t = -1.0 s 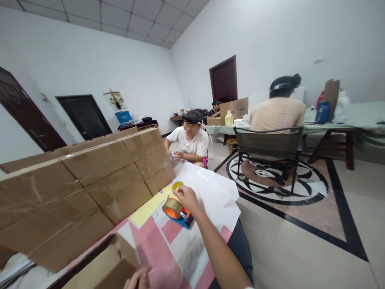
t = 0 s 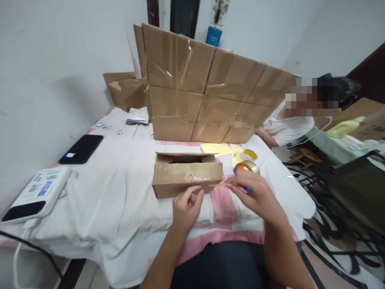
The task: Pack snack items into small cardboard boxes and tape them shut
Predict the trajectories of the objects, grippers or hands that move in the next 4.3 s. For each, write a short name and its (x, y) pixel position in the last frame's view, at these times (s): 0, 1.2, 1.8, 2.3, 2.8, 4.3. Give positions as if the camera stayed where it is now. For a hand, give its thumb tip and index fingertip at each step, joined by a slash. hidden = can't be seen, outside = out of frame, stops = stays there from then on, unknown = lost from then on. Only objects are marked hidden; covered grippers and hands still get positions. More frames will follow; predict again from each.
small cardboard box: (188, 174) (184, 175) (192, 174) (194, 180) (190, 176) (183, 170)
strip of clear tape: (213, 185) (183, 163) (189, 162) stops
left hand: (199, 192)/(199, 189) (194, 188)/(197, 177) (200, 186)/(195, 174) (200, 186)/(193, 174) (200, 185)/(192, 173) (186, 184)/(189, 170)
right hand: (227, 186)/(224, 187) (193, 156)/(202, 152) (260, 185)/(272, 202) unknown

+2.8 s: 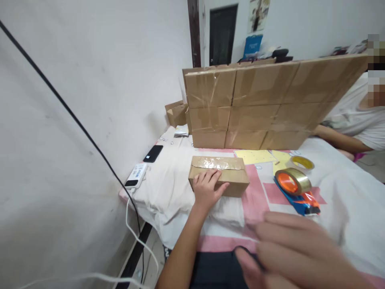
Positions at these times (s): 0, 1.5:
small cardboard box: (219, 175) (219, 166)
left hand: (227, 184)/(221, 173) (217, 183)/(219, 171)

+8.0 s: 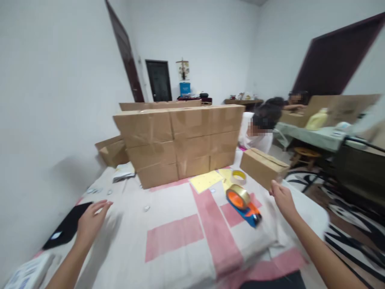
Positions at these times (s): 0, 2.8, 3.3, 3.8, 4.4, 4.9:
small cardboard box: hidden (225, 226) (224, 250) (207, 252) (202, 250) (203, 245)
white snack bag: hidden hidden hidden (170, 206) (201, 232) (207, 232)
right hand: (269, 180)/(271, 193) (209, 268)/(210, 252) (235, 267)/(218, 234) (209, 285)/(206, 288) outside (210, 288)/outside

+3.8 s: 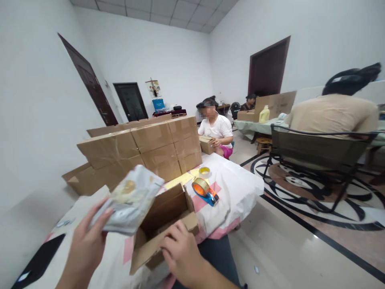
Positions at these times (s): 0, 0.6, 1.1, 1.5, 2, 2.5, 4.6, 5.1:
small cardboard box: (164, 226) (160, 227) (162, 224) (162, 228) (158, 233) (158, 228) hidden (160, 215)
white snack bag: (129, 201) (167, 221) (169, 217) (167, 229) stops
left hand: (114, 213)/(118, 198) (153, 229)/(164, 225) (158, 230)/(165, 214) (148, 234)/(153, 234) (130, 235)/(138, 228) (156, 237)/(156, 225) unknown
right hand: (165, 247)/(162, 249) (164, 252)/(161, 251) (165, 248)/(160, 249) (163, 254)/(161, 254) (162, 254)/(158, 256) (161, 254)/(155, 258) unknown

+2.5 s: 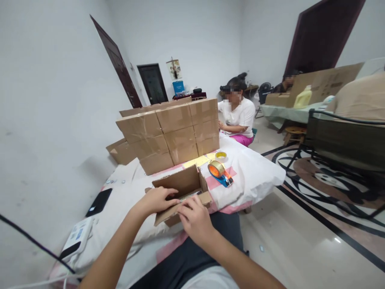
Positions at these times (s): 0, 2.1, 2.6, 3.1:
small cardboard box: (179, 195) hidden (181, 186) (181, 194)

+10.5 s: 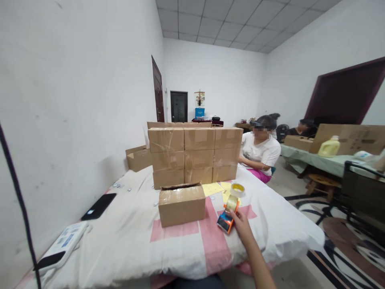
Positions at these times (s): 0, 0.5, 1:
orange and blue tape dispenser: (229, 214) (234, 217) (238, 219)
right hand: (229, 209)/(227, 207) (235, 208)/(232, 211) (243, 208)/(235, 215)

